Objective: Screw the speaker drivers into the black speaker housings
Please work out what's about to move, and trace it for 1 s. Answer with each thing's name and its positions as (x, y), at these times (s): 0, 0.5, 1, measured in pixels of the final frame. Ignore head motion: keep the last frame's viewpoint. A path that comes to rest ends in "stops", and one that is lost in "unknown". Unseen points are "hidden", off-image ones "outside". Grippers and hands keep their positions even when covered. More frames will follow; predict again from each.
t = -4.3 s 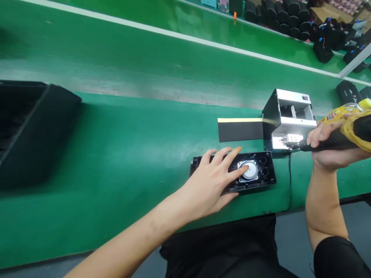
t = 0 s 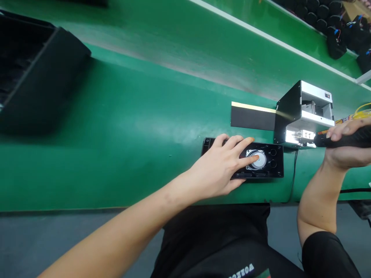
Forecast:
black electric screwdriver with yellow cord: (349, 138) (323, 153) (282, 175)

